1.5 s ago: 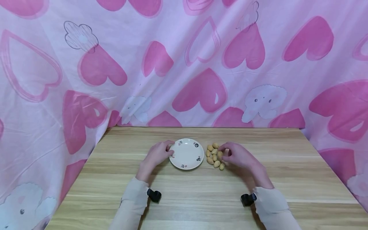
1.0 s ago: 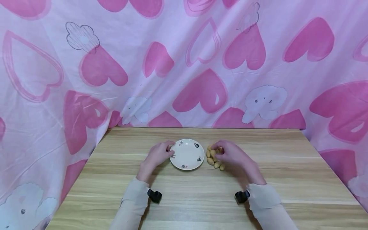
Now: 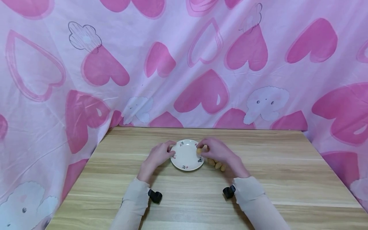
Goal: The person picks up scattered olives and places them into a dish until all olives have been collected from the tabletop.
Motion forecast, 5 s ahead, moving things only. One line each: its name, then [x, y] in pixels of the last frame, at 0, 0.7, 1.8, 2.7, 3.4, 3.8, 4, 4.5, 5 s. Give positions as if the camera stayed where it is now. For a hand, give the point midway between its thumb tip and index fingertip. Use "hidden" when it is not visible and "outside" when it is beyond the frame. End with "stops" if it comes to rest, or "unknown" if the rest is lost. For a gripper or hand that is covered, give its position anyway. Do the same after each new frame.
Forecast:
yellowish olive: [199, 151] [189, 153] stops
right hand: [199, 152] [190, 154] [197, 152] [209, 151] [217, 151] [220, 151] [221, 151] stops

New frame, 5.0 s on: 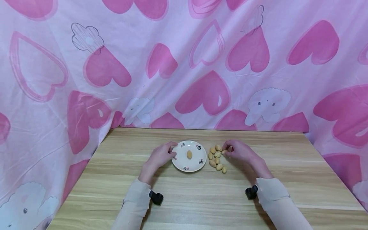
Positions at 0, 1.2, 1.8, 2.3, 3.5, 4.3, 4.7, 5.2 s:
yellowish olive: [224, 152] [216, 151] [208, 151] [203, 151] [195, 155] stops
right hand: [226, 153] [216, 152] [208, 153] [203, 153] [195, 156] [199, 154] [203, 152] [207, 151]

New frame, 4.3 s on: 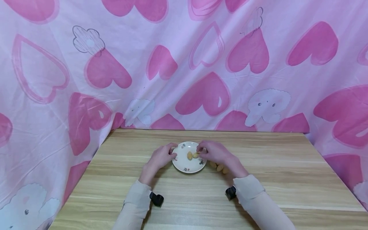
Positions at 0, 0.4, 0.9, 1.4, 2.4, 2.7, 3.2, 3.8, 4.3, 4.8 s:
right hand: [199, 155] [203, 153] [207, 152] [211, 151] [218, 149] [218, 149] [218, 149] [218, 149] [217, 147] [215, 149]

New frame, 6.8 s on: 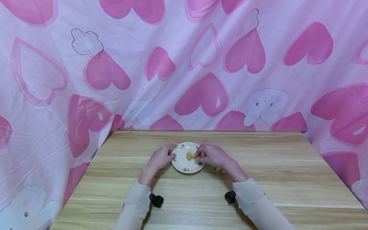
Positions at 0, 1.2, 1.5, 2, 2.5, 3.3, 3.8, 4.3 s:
right hand: [197, 161] [215, 154] [218, 154] [219, 155] [219, 156] [219, 156] [219, 156] [217, 154]

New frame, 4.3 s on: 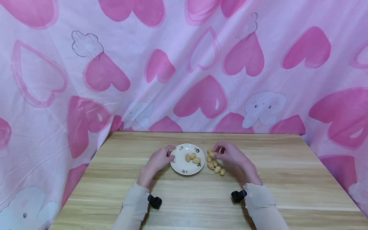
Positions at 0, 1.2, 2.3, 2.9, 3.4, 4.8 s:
yellowish olive: [212, 155] [198, 163] [195, 166] stops
right hand: [215, 156] [198, 164] [196, 167] [207, 155] [211, 152] [210, 152]

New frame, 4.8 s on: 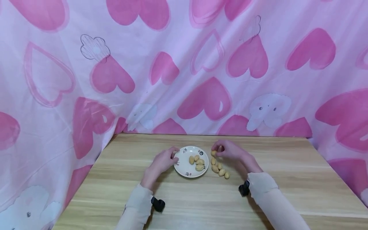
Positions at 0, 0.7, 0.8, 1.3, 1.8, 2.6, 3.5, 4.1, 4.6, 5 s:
yellowish olive: [214, 153] [211, 153] [210, 153] [207, 156] [200, 158] [191, 166] [192, 169] stops
right hand: [215, 154] [212, 154] [211, 154] [207, 157] [200, 160] [191, 168] [197, 166] [208, 163] [213, 162] [214, 161]

